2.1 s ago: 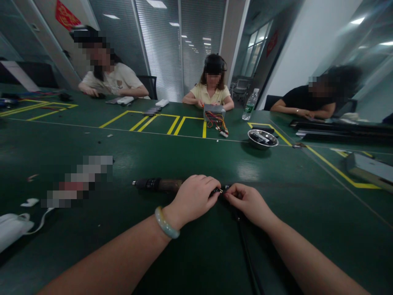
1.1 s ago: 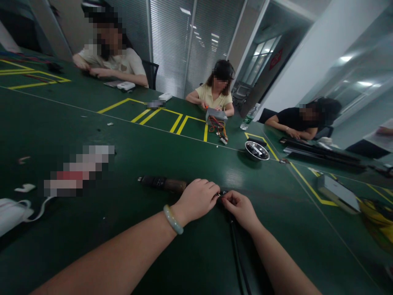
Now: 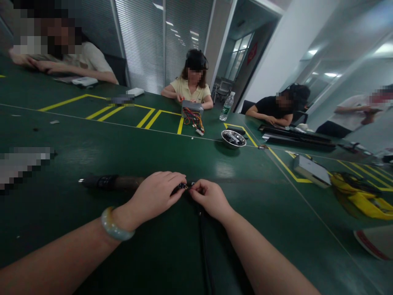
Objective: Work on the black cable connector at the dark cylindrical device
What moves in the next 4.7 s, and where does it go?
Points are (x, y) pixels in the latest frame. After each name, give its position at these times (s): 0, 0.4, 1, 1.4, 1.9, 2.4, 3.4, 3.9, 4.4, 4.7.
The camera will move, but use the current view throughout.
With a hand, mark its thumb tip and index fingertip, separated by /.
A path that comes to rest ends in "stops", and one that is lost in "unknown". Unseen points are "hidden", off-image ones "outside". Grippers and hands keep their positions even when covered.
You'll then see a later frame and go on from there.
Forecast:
left hand: (183, 190)/(187, 183) (184, 190)/(187, 185) (184, 191)/(186, 187) (184, 190)/(187, 185) (185, 190)/(185, 183) (182, 191)/(184, 188) (182, 192)/(185, 190) (183, 190)/(184, 187) stops

